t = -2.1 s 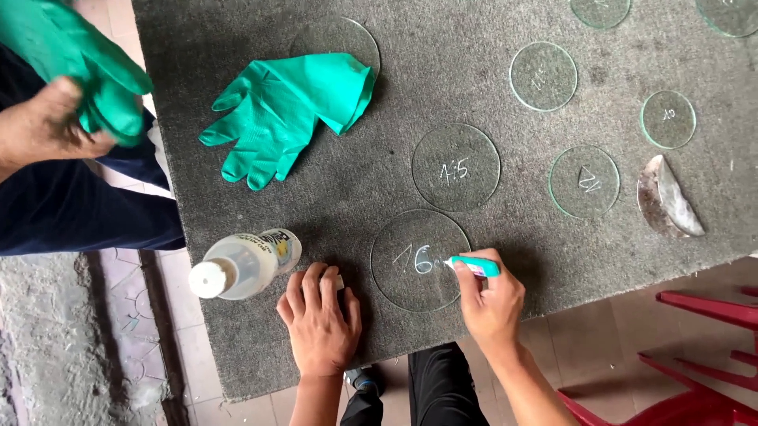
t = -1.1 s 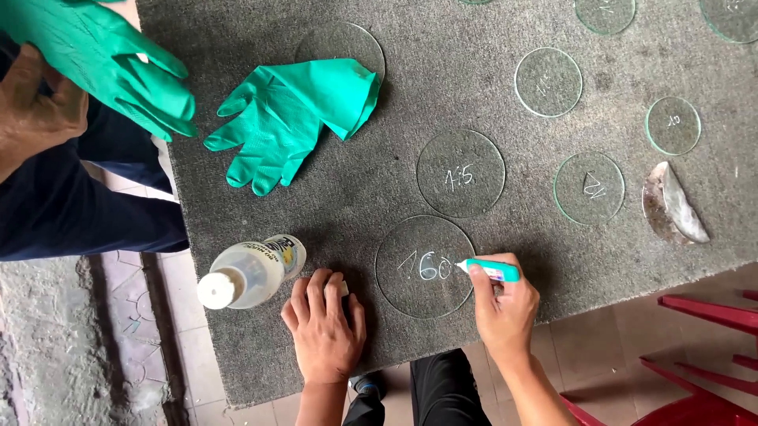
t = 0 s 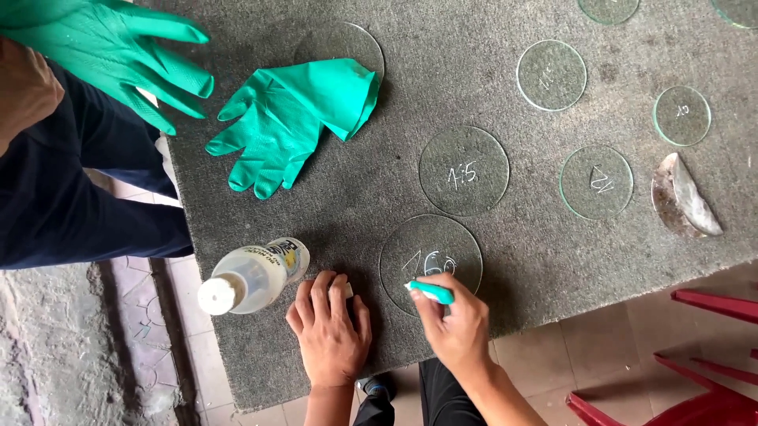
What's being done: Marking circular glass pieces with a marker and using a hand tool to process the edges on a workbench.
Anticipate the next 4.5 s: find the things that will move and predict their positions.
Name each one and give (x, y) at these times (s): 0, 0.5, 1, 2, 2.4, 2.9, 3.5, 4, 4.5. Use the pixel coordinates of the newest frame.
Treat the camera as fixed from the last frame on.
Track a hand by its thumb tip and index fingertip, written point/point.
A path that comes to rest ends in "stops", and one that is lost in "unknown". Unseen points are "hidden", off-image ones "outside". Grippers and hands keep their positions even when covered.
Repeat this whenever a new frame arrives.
teal and white correction pen: (431, 291) (440, 287) (508, 296) outside (495, 369) (597, 277) (615, 295) (582, 313) (592, 333)
small clear pen cap: (348, 290) (349, 291) (346, 282) (379, 357) (400, 324) (491, 268) (493, 292) hidden hidden
left hand: (357, 300)/(342, 278) (355, 302)/(342, 280) (349, 301)/(343, 287) outside outside (683, 331)/(637, 278) (699, 363)/(664, 291) (655, 379)/(596, 298) (648, 373)/(596, 330)
right hand: (416, 293)/(418, 286) (425, 287)/(428, 284) (502, 302)/(492, 304) outside outside (639, 294)/(642, 301) (693, 321)/(684, 329) (656, 352)/(650, 355) (715, 299)/(608, 305)

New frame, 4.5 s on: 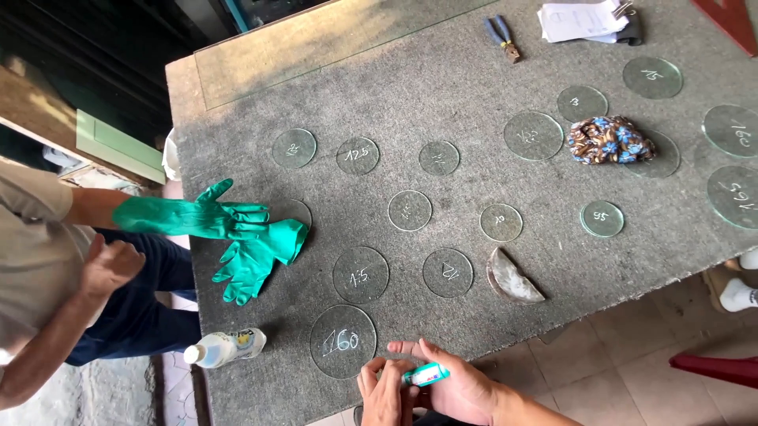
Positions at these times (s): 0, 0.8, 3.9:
teal and white correction pen: (428, 375) (549, 255) (521, 267)
glass disc marked 160: (343, 341) (350, 335) (469, 78)
left hand: (416, 388)/(412, 370) (376, 366)/(339, 303) unknown
right hand: (422, 339)/(390, 349) (527, 257)/(543, 238) (600, 321)/(599, 318)

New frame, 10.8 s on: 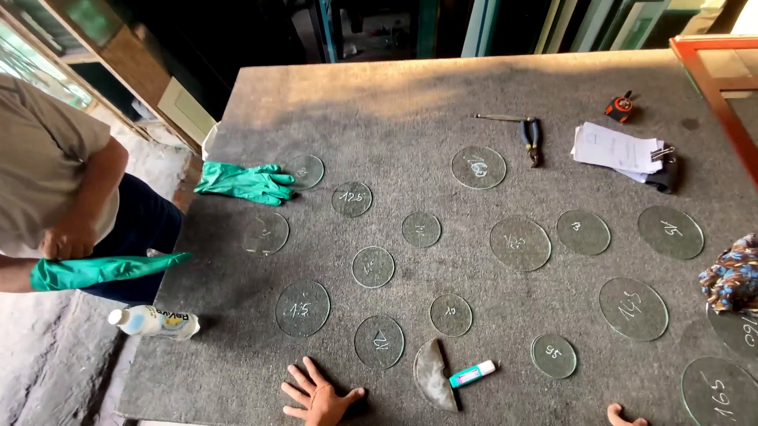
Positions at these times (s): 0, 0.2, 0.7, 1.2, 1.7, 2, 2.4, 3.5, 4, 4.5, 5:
teal and white correction pen: (470, 374) (470, 374) (470, 374) (476, 371) (485, 330) (428, 266) (392, 259) (389, 263) (395, 262) stops
small clear pen cap: (488, 367) (488, 367) (488, 367) (469, 391) (449, 416) (325, 367) (332, 378) stops
left hand: (368, 390)/(302, 360) (366, 388)/(301, 358) (352, 380)/(303, 359) (361, 373)/(340, 351) (442, 396)/(442, 390) (323, 349)/(317, 352) stops
right hand: (583, 411)/(607, 393) (588, 424)/(614, 405) (603, 418)/(607, 411) (469, 372)/(472, 364) (471, 325)/(465, 335) (412, 266)/(411, 267) (372, 257)/(376, 255) (366, 260)/(370, 261) (372, 260)/(375, 262) (372, 254)/(377, 253) (373, 256)/(378, 256)

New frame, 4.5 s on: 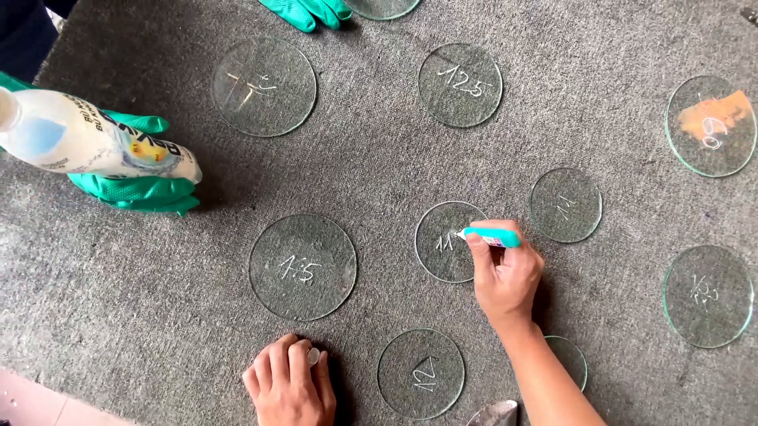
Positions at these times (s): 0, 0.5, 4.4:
teal and white correction pen: (490, 237) (489, 240) (526, 306)
glass disc marked 14: (264, 86) (264, 86) (360, 153)
left hand: (323, 351)/(312, 349) (322, 350)/(310, 348) (338, 113)/(325, 138)
right hand: (473, 234)/(476, 230) (472, 237)/(475, 234) (525, 299)/(516, 286)

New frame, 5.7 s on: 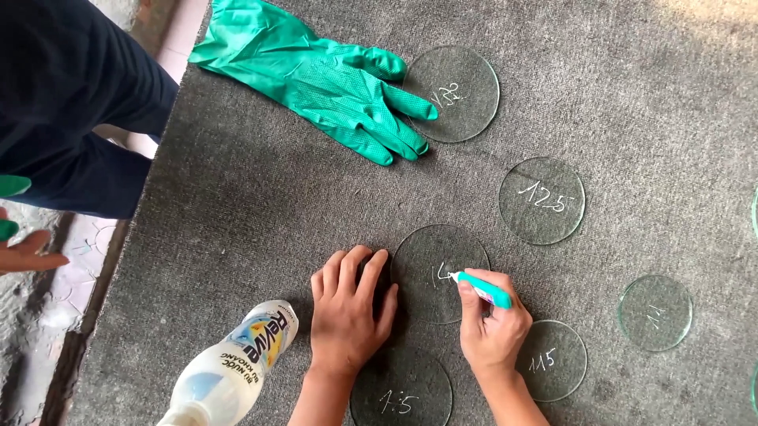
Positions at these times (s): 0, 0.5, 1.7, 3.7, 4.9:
teal and white correction pen: (482, 289) (466, 291) (554, 334) outside outside
left hand: (395, 286)/(383, 255) (395, 285)/(383, 254) (393, 284)/(381, 255) outside outside
right hand: (466, 284)/(468, 275) (449, 288)/(452, 280) (536, 323)/(537, 316) outside outside

